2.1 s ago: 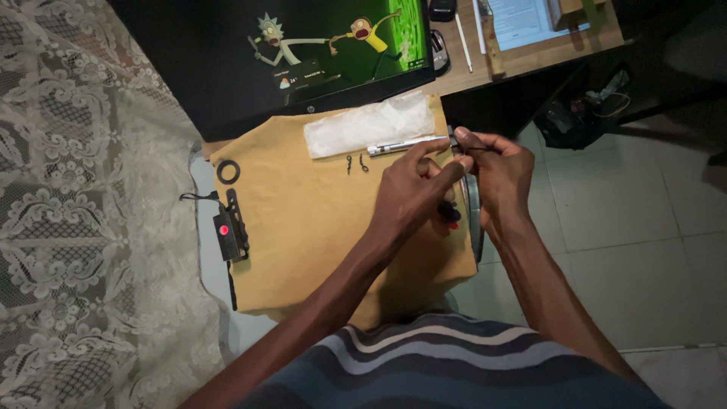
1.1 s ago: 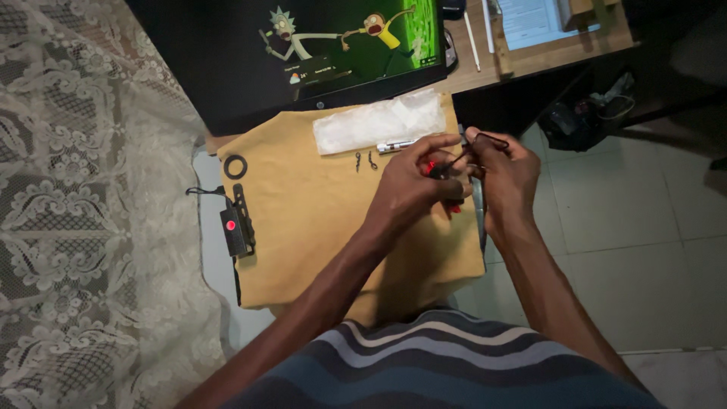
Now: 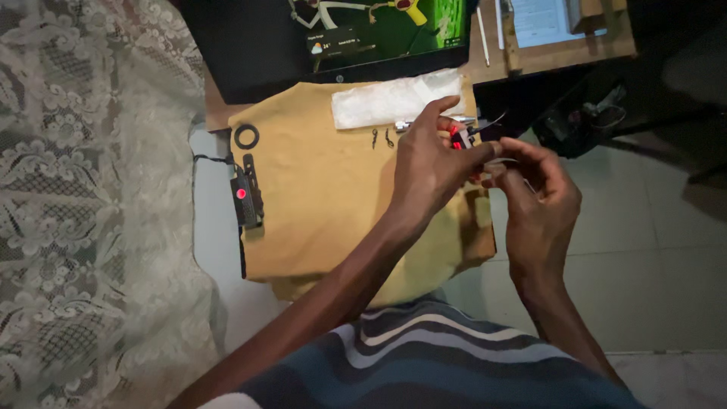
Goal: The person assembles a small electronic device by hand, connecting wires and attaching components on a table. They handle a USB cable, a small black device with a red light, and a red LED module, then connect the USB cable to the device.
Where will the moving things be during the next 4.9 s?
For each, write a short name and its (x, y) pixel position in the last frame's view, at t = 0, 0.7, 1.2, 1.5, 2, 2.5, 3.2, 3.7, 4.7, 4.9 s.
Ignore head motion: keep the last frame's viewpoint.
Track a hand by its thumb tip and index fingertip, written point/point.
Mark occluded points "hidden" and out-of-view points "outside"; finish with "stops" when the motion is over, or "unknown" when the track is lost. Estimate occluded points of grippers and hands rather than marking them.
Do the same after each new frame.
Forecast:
red LED bike light: (462, 142) (482, 141) (481, 143) (477, 146) (464, 150) (466, 149) (458, 151) (458, 162) (468, 139) (474, 135)
thin black USB cable: (495, 120) (492, 111) hidden hidden hidden hidden hidden (476, 131) (496, 131) (503, 132)
left hand: (492, 148)/(452, 99) (473, 114)/(480, 129) (458, 125)/(470, 145) (455, 134)/(465, 152) (451, 149)/(460, 162) (456, 165)/(448, 137) (462, 166)/(445, 132) (464, 168)/(450, 132) (463, 147)/(456, 104) (467, 148)/(464, 103)
right hand: (503, 169)/(505, 144) (491, 147)/(506, 121) (501, 134)/(510, 117) (491, 130)/(497, 113) (475, 133)/(482, 118) (486, 145)/(498, 132) (470, 151)/(483, 127) (475, 164)/(489, 139) (477, 156)/(506, 126) (486, 152)/(514, 125)

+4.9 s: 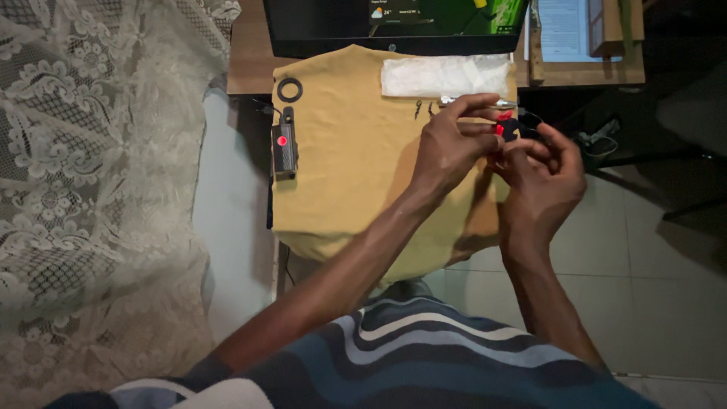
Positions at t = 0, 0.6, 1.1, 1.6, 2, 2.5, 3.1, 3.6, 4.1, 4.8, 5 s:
red LED bike light: (505, 127) (508, 137) (500, 138) (499, 143) (495, 141) (491, 139) (494, 142) stops
thin black USB cable: (530, 128) (531, 114) (513, 157) (512, 161) (516, 161) (520, 160) (524, 163) (525, 160) (523, 161) (528, 164) (529, 159)
left hand: (493, 141)/(494, 101) (494, 146)/(500, 106) (482, 143)/(497, 108) (489, 157)/(502, 113) (482, 161)/(495, 121) (481, 160)/(490, 121) (486, 161)/(496, 118) (513, 97)/(530, 95) (501, 103)/(540, 114) (506, 107)/(539, 111) (485, 91)/(512, 83)
right hand: (514, 144)/(540, 124) (509, 151)/(538, 133) (502, 163)/(515, 153) (512, 168)/(524, 153) (514, 168)/(525, 156) (532, 167)/(537, 164) (539, 171)/(545, 173) (571, 120)/(531, 117) (587, 134)/(534, 132) (584, 128)/(531, 125) (577, 121)/(534, 120)

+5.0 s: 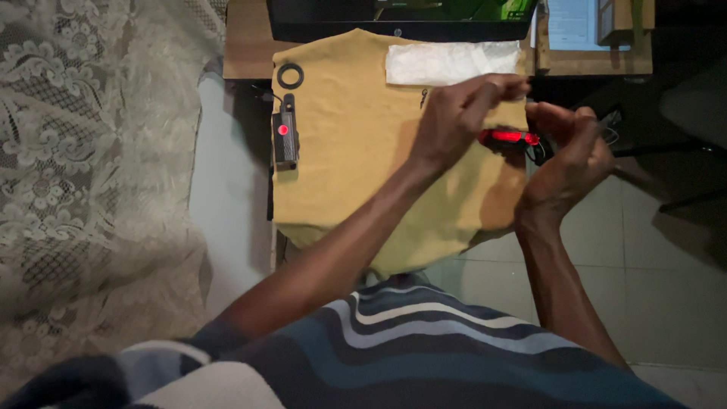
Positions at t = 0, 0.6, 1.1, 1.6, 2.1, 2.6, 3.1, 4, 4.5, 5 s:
red LED bike light: (510, 139) (510, 139) (510, 139) (510, 139) (510, 139) (510, 139) (510, 139) (510, 139) (495, 147) (497, 132)
left hand: (494, 80)/(521, 73) (401, 136)/(410, 122) (407, 148)/(399, 147) (383, 162)/(371, 183) (343, 167)/(337, 187) (311, 156)/(311, 177) (281, 164)/(284, 185) (318, 158)/(319, 175) (480, 145)/(476, 123) (480, 126)/(483, 106)
right hand: (590, 113)/(544, 112) (533, 113)/(528, 114) (435, 156)/(436, 149) (422, 169)/(404, 165) (393, 170)/(377, 173) (362, 180)/(346, 183) (356, 180)/(343, 185) (598, 140)/(611, 132) (560, 151)/(563, 141) (543, 148)/(546, 136)

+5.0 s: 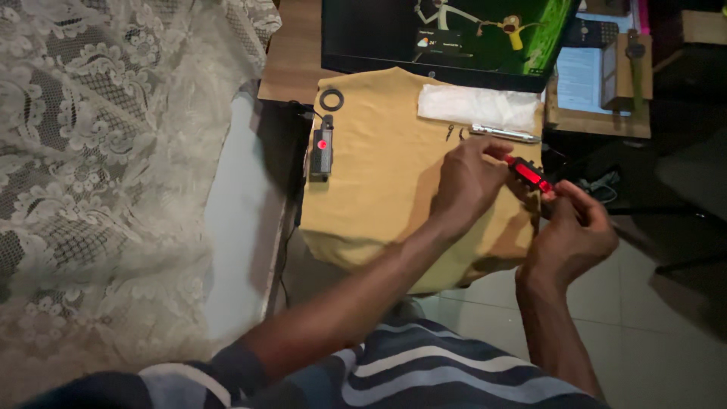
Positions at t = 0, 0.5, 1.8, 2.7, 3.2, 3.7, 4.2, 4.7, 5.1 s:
red LED bike light: (529, 175) (532, 162) (507, 162) (508, 161) (511, 165) (517, 172) (518, 172) (523, 179) (518, 167)
thin black USB cable: hidden hidden (526, 171) (536, 175) (536, 170) (539, 161) (540, 152) (542, 158) (545, 164)
left hand: (502, 166)/(505, 149) (512, 135)/(509, 126) (483, 168)/(480, 153) (493, 176)/(489, 151) (504, 187)/(489, 166) (504, 191)/(491, 171) (506, 192)/(489, 170) (507, 192)/(492, 176) (505, 185)/(488, 176)
right hand: (559, 193)/(562, 182) (553, 184)/(555, 171) (533, 163)/(540, 153) (554, 172)/(560, 166) (550, 162)/(567, 152) (551, 149)/(571, 136) (549, 147)/(565, 138) (563, 162)/(568, 156) (557, 159)/(570, 152)

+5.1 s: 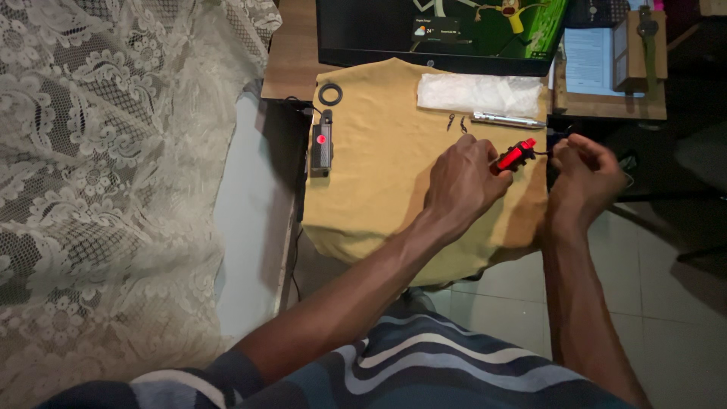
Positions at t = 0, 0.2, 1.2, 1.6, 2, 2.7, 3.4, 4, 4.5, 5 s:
red LED bike light: (513, 157) (515, 159) (515, 162) (513, 167) (511, 187) stops
silver pen: (507, 118) (507, 118) (507, 118) (507, 118) (507, 118) (507, 118) (507, 118) (517, 134) (507, 131) (508, 132)
left hand: (505, 176)/(488, 167) (506, 177)/(489, 162) (507, 180)/(491, 151) (498, 187)/(486, 158) (486, 202)/(477, 170) (441, 208)/(434, 185) (405, 190)/(403, 186) (479, 135)/(474, 132) (487, 138)/(475, 145) (484, 139)/(479, 134)
right hand: (560, 146)/(573, 139) (560, 146)/(574, 137) (574, 148)/(584, 141) (587, 159)/(595, 156) (572, 185)/(577, 173) (551, 194)/(541, 196) (452, 176)/(444, 185) (570, 120)/(566, 109) (549, 140)/(547, 123) (544, 144)/(544, 130)

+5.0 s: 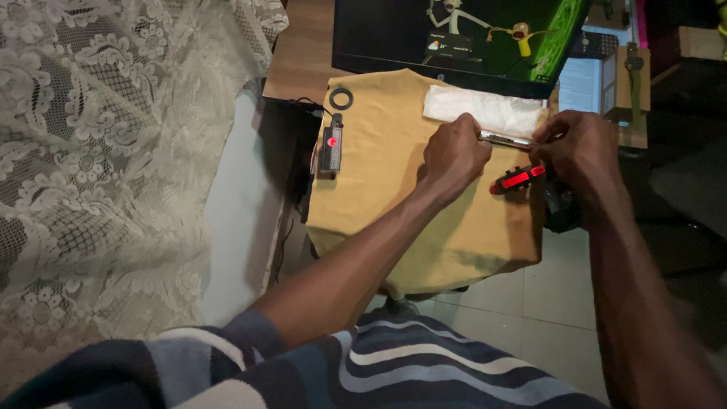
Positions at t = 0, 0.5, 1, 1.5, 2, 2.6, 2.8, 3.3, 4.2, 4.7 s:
red LED bike light: (518, 180) (518, 180) (518, 180) (518, 180) (538, 209) (536, 195) (542, 194) (559, 182) (543, 170) (525, 155)
silver pen: (505, 140) (510, 138) (513, 124) (489, 153) (447, 162) stops
left hand: (482, 145)/(476, 140) (478, 144)/(471, 137) (484, 133)/(473, 129) (457, 151)/(454, 151) (412, 150)/(412, 150) (473, 169)/(484, 139) (502, 179)/(516, 152) (507, 183)/(531, 159) (508, 160)/(532, 147) (500, 157)/(524, 135)
right hand: (537, 153)/(537, 140) (545, 141)/(549, 133) (554, 117)/(562, 107) (579, 185)/(594, 175) (535, 208)/(558, 186) (528, 197)/(551, 174) (529, 195)/(550, 173) (543, 177)/(557, 158) (525, 179)/(546, 160) (517, 182)/(550, 154)

